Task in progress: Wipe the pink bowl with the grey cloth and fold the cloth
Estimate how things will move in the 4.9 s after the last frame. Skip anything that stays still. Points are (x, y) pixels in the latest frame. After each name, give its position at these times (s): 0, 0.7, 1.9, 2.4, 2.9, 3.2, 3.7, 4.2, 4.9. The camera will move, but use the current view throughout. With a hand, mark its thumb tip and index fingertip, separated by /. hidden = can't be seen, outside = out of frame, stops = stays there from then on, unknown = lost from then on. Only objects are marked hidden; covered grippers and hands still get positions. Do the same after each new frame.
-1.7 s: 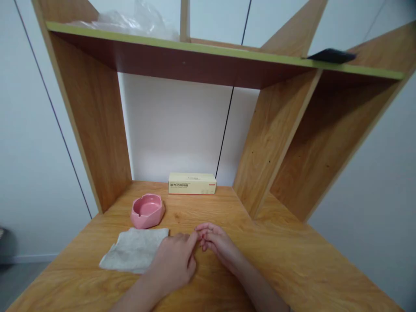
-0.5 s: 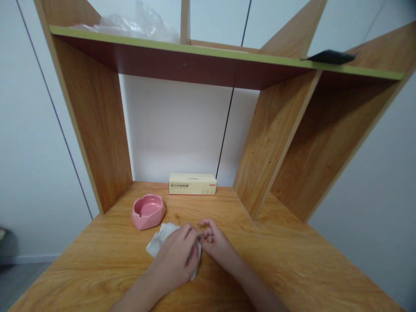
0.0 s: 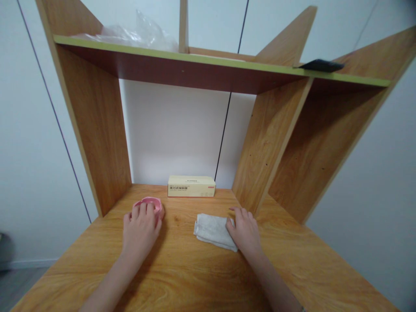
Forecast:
pink bowl: (150, 206) (149, 210) (175, 222) (176, 221) (184, 222) (189, 228) (187, 229) (189, 227) (182, 223)
grey cloth: (214, 231) (207, 229) (205, 229) (206, 223) (206, 226) (210, 222) (204, 218) (205, 218) (203, 227)
left hand: (158, 216)/(152, 211) (154, 218)/(153, 220) (178, 227)/(162, 205) (182, 229)/(173, 208) (185, 235)/(177, 205) (186, 238)/(184, 208) (189, 239)/(187, 212) (186, 229)/(183, 210) (171, 214)/(175, 215)
right hand: (230, 218)/(229, 211) (210, 226)/(211, 229) (210, 224)/(211, 227) (198, 230)/(197, 235) (210, 225)/(206, 226) (213, 219)/(208, 224) (205, 230)/(198, 221) (210, 227)/(202, 220) (205, 225)/(201, 228)

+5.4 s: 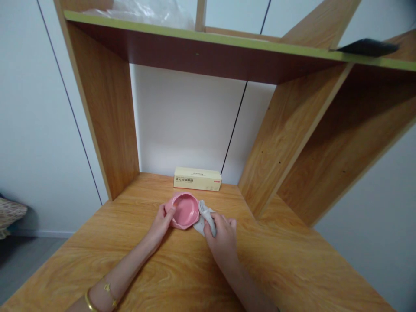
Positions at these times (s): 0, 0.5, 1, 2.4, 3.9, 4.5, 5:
pink bowl: (185, 211) (193, 213) (193, 212) (190, 213) (194, 215) (192, 215) (196, 216)
grey cloth: (206, 218) (221, 224) (221, 218) (224, 226) (225, 228) (226, 229) (229, 228)
left hand: (175, 206)/(174, 205) (195, 226)/(189, 202) (195, 230)/(189, 214) (190, 226)/(185, 208) (195, 234)/(188, 207) (191, 236)/(182, 217) (182, 229)/(187, 210)
right hand: (208, 223)/(205, 223) (199, 233)/(194, 234) (208, 223)/(203, 223) (202, 228)/(197, 229) (200, 233)/(195, 234) (200, 232)/(195, 236) (206, 231)/(203, 236)

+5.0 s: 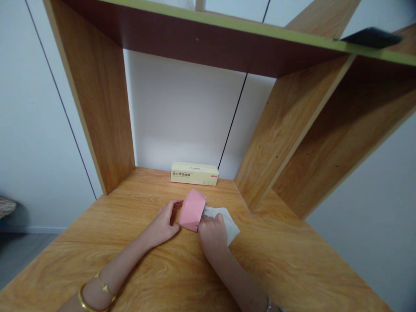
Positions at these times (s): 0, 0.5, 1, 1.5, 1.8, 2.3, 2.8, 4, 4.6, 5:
left hand: (179, 223)/(184, 204) (189, 217)/(184, 193) (185, 217)/(182, 196) (190, 222)/(184, 202) (190, 223)/(182, 206) (193, 230)/(186, 206) (195, 236)/(186, 204) (191, 223)/(184, 195) (191, 225)/(186, 203) (190, 232)/(181, 213)
right hand: (202, 224)/(200, 229) (190, 230)/(186, 234) (201, 220)/(197, 218) (204, 221)/(200, 221) (193, 225)/(186, 225) (204, 220)/(201, 218) (195, 229)/(191, 228) (192, 229)/(189, 234) (203, 223)/(198, 224) (191, 229)/(185, 230)

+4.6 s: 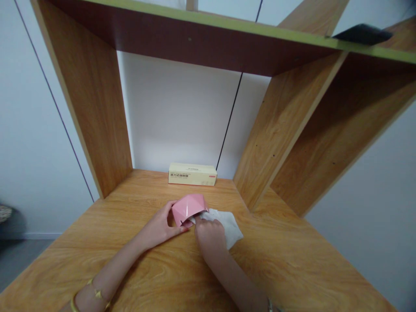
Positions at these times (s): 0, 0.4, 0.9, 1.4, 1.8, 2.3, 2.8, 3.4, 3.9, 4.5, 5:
pink bowl: (189, 209) (188, 209) (188, 211) (188, 209) (189, 208) (193, 214) (196, 214) (191, 213) (190, 208) (189, 211) (188, 211)
grey cloth: (226, 224) (222, 226) (222, 226) (228, 222) (223, 225) (229, 226) (228, 226) (226, 226) (228, 226) (233, 227) (226, 227)
left hand: (190, 226)/(184, 205) (188, 234)/(180, 215) (189, 224)/(184, 197) (187, 225)/(182, 206) (188, 228)/(182, 211) (188, 237)/(182, 221) (197, 232)/(193, 202) (192, 228)/(187, 200) (189, 225)/(181, 201) (188, 232)/(181, 211) (189, 237)/(181, 212)
right hand: (201, 224)/(197, 225) (190, 231)/(184, 232) (190, 231)/(189, 238) (205, 221)/(200, 218) (191, 229)/(186, 229) (203, 226)/(200, 233) unknown

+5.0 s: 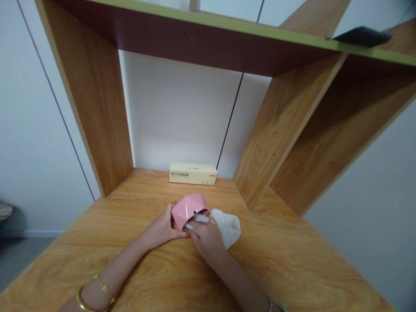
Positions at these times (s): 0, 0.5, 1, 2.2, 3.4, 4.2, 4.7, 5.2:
left hand: (190, 235)/(182, 211) (187, 220)/(181, 197) (187, 217)/(182, 196) (184, 216)/(180, 197) (187, 233)/(181, 196) (187, 219)/(179, 200) (189, 219)/(179, 206) (188, 221)/(178, 211)
right hand: (192, 228)/(187, 230) (196, 224)/(193, 227) (191, 228)/(187, 231) (191, 228)/(187, 229) (190, 228)/(186, 232) (201, 222)/(197, 220) (192, 229)/(188, 227) (202, 221)/(198, 219)

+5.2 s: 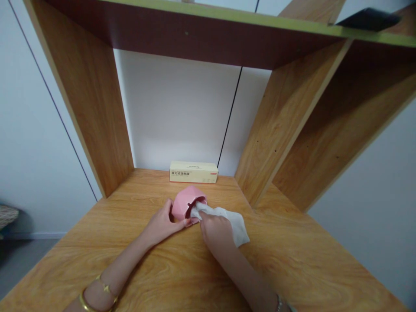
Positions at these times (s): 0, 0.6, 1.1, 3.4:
pink bowl: (188, 204) (196, 211) (197, 212) (189, 205)
left hand: (189, 220)/(180, 210) (195, 231)/(186, 214) (200, 230)/(191, 197) (188, 212)/(180, 192)
right hand: (204, 220)/(200, 218) (198, 228)/(194, 228) (198, 232)/(195, 235) (204, 218)/(198, 218)

